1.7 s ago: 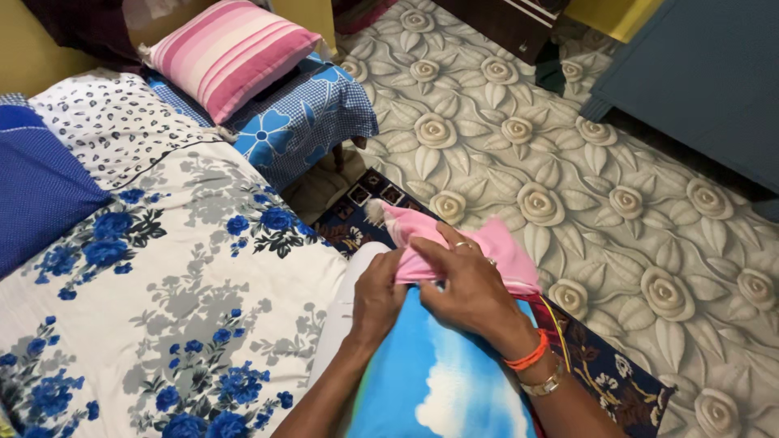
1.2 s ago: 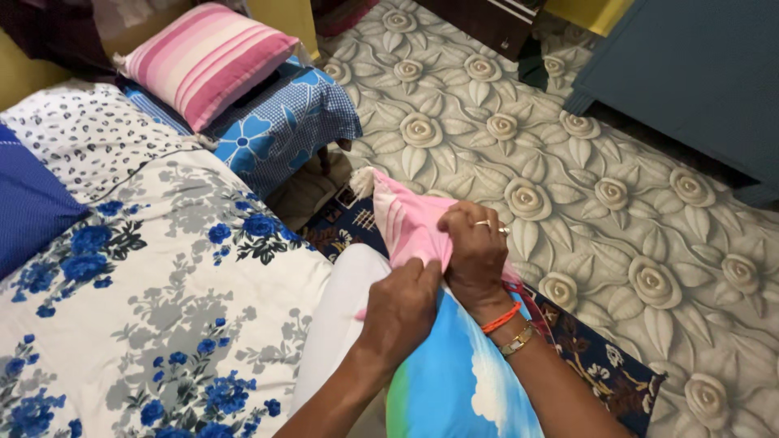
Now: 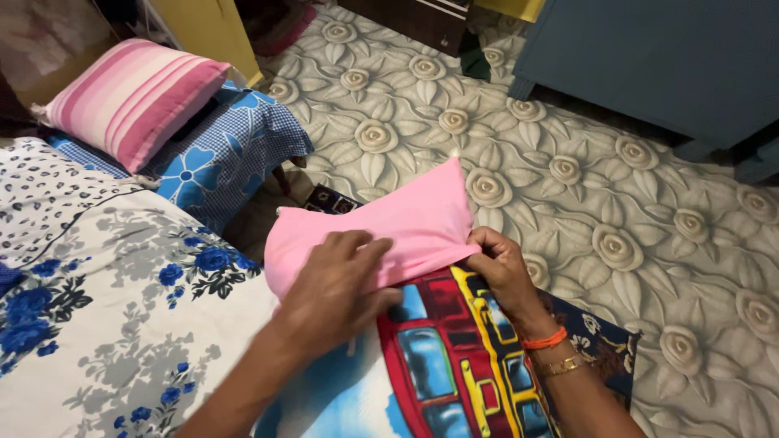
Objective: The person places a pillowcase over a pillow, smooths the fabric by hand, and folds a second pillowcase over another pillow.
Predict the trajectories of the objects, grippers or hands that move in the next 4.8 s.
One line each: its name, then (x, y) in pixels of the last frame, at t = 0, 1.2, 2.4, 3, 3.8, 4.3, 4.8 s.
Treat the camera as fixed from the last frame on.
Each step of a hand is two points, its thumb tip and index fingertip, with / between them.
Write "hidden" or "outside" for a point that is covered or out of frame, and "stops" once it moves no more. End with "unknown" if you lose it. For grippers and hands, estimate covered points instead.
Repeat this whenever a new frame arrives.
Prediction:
pink striped pillowcase with tassels: (383, 234) (381, 172) (364, 225) (438, 247) (396, 239) (367, 164) (422, 189)
blue pillow with bus and cloud print: (414, 359) (447, 307) (447, 340) (459, 340) (399, 354) (399, 316) (416, 316)
left hand: (387, 296)/(384, 245) (382, 230)/(381, 204) (432, 314)/(426, 285) (347, 308)/(350, 292) (353, 321)/(316, 270) (343, 290)/(349, 259) (383, 270)/(384, 245)
right hand: (465, 253)/(467, 256) (408, 221)/(417, 179) (410, 273)/(399, 228) (525, 284)/(515, 278) (431, 286)/(405, 261) (419, 223)/(422, 217) (444, 242)/(464, 221)

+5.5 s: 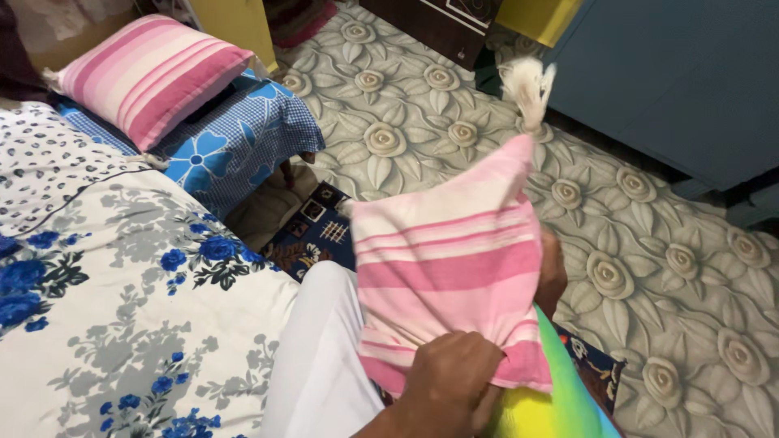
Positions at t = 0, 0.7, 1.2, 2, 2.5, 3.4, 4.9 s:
pink striped pillowcase with tassels: (448, 274) (462, 279) (488, 280) (423, 299) (404, 291) (371, 299) (368, 296)
blue pillow with bus and cloud print: (517, 395) (495, 385) (486, 368) (405, 381) (384, 382) (387, 377) (352, 367)
left hand: (487, 377)/(489, 358) (465, 358)/(462, 337) (397, 301)/(404, 282) (337, 308)/(346, 287) (322, 324)/(319, 306) (345, 401)/(343, 350) outside/(443, 356)
right hand: (514, 248)/(543, 224) (542, 305)/(544, 290) (550, 334)/(551, 316) (506, 391)/(512, 359) outside/(384, 345) (406, 386)/(401, 339) (455, 331)/(452, 315)

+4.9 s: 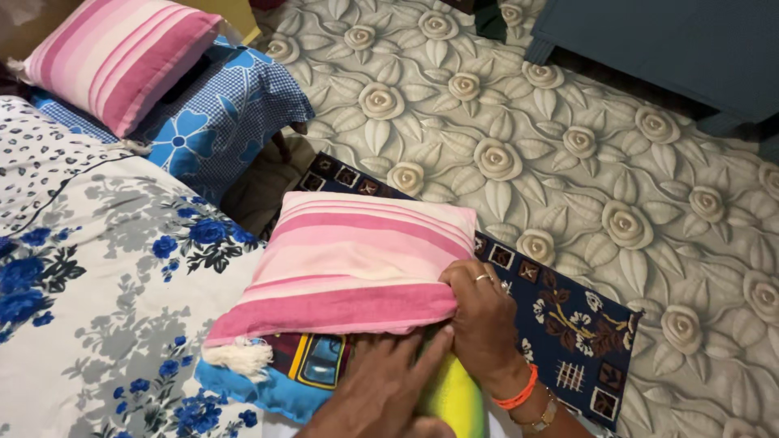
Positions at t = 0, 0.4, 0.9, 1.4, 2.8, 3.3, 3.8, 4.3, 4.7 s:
pink striped pillowcase with tassels: (359, 268) (362, 283) (410, 252) (422, 244) (402, 245) (420, 239) (398, 233) (401, 215) (354, 233)
blue pillow with bus and cloud print: (347, 341) (349, 356) (397, 316) (399, 303) (419, 316) (436, 312) (436, 300) (415, 296) (393, 298)
left hand: (445, 427)/(438, 325) (436, 373)/(431, 303) (434, 350)/(427, 305) (392, 345)/(417, 342) (334, 302)/(335, 289) (380, 302)/(382, 267) (385, 278)/(372, 252) (361, 275)/(363, 245) (317, 291)/(330, 269)
right hand: (452, 298)/(447, 282) (442, 359)/(427, 340) (498, 311)/(501, 278) (488, 303)/(493, 278) (456, 309)/(441, 284) (420, 303)/(425, 284) (419, 252)/(418, 242) (409, 283)/(407, 267) (380, 306)/(368, 278)

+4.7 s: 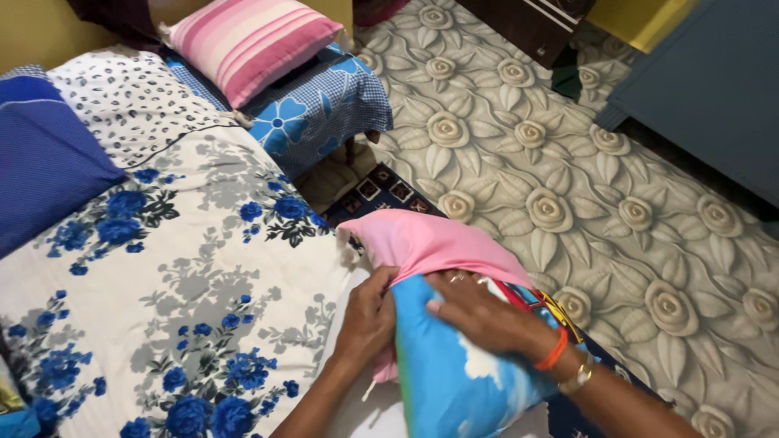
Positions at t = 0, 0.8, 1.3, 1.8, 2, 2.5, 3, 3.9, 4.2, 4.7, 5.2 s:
pink striped pillowcase with tassels: (432, 246) (432, 251) (432, 240) (438, 251) (433, 253) (420, 254) (431, 264) (413, 254) (432, 250) (457, 271) (455, 264)
blue pillow with bus and cloud print: (456, 316) (460, 321) (451, 313) (442, 325) (437, 324) (437, 319) (450, 326) (429, 307) (438, 301) (433, 312) (432, 299)
left hand: (389, 291)/(405, 274) (418, 315)/(415, 297) (396, 305)/(398, 298) (373, 302)/(387, 279) (373, 308)/(383, 281) (368, 335)/(375, 321) (366, 341)/(381, 309) (355, 330)/(363, 318) (413, 387)/(421, 328) (453, 383)/(487, 329) (470, 345)/(484, 307)
right hand: (440, 321)/(433, 291) (443, 254)/(442, 245) (428, 251)/(430, 238) (417, 269)/(419, 252) (412, 270)/(414, 252) (394, 274)/(397, 253) (475, 386)/(467, 352) (506, 300)/(506, 296) (534, 305)/(534, 310) (514, 347)/(533, 366) (534, 358)/(546, 350)

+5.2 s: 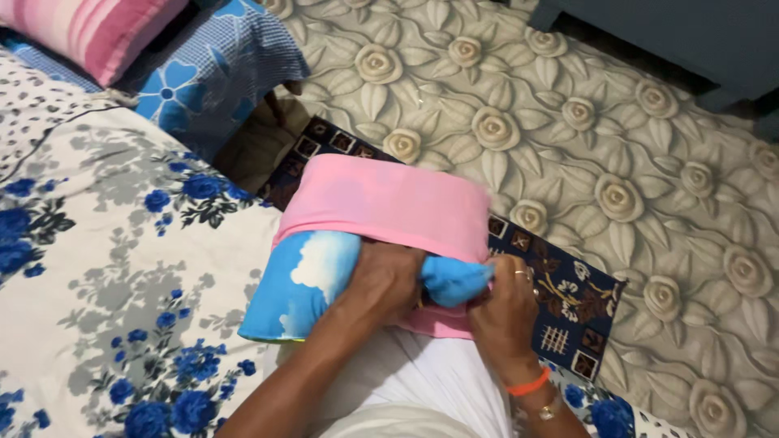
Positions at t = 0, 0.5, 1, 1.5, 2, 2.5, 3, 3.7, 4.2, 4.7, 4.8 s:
pink striped pillowcase with tassels: (387, 209) (411, 197) (410, 215) (405, 221) (408, 210) (375, 227) (371, 233) (404, 232) (412, 236) (400, 236) (405, 242)
blue pillow with bus and cloud print: (371, 249) (395, 245) (392, 211) (393, 218) (364, 247) (363, 261) (378, 261) (408, 255) (410, 256) (397, 258) (399, 264)
left hand: (418, 286)/(425, 245) (388, 367)/(387, 356) (412, 292)/(396, 274) (391, 297)/(394, 285) (405, 341)/(406, 329) (314, 335)/(325, 320) (330, 329)/(335, 316) (394, 338)/(403, 309) (455, 333)/(503, 293) (417, 335)/(438, 336) (441, 339)/(465, 332)
right hand: (479, 283)/(487, 273) (500, 259)/(509, 228) (503, 234)/(484, 194) (487, 236)/(500, 186) (385, 303)/(354, 226) (366, 306)/(325, 274) (338, 319)/(315, 302) (429, 392)/(442, 366) (427, 399)/(446, 378) (449, 395)/(477, 387) (440, 394)/(468, 386)

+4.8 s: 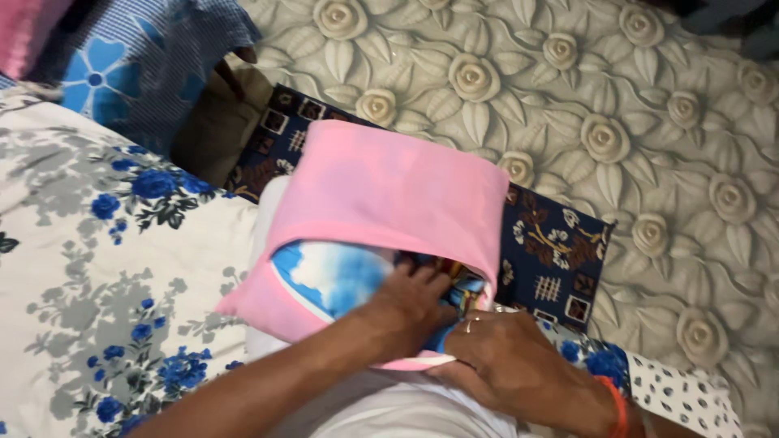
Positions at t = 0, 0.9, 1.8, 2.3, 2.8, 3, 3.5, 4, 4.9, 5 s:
pink striped pillowcase with tassels: (383, 219) (383, 236) (183, 255) (178, 257) (95, 312) (68, 339) (44, 261) (46, 260) (53, 261) (54, 270)
blue pillow with bus and cloud print: (380, 243) (381, 257) (175, 261) (172, 256) (92, 310) (67, 334) (48, 258) (53, 256) (58, 258) (59, 267)
left hand: (432, 315)/(456, 304) (355, 328)/(358, 321) (56, 370)/outside (32, 297)/(38, 289) outside (26, 434)/outside outside (165, 212)/(125, 182) (154, 223)/(131, 197) (150, 231)/(122, 203)
right hand: (436, 377)/(464, 364) (387, 239)/(366, 213) (194, 189)/(201, 143) (195, 164)/(221, 130) (168, 239)/(158, 203) (111, 175)/(123, 139) (214, 233)/(232, 226) (169, 217)/(198, 228) (158, 243)/(192, 245) (171, 256)/(197, 256)

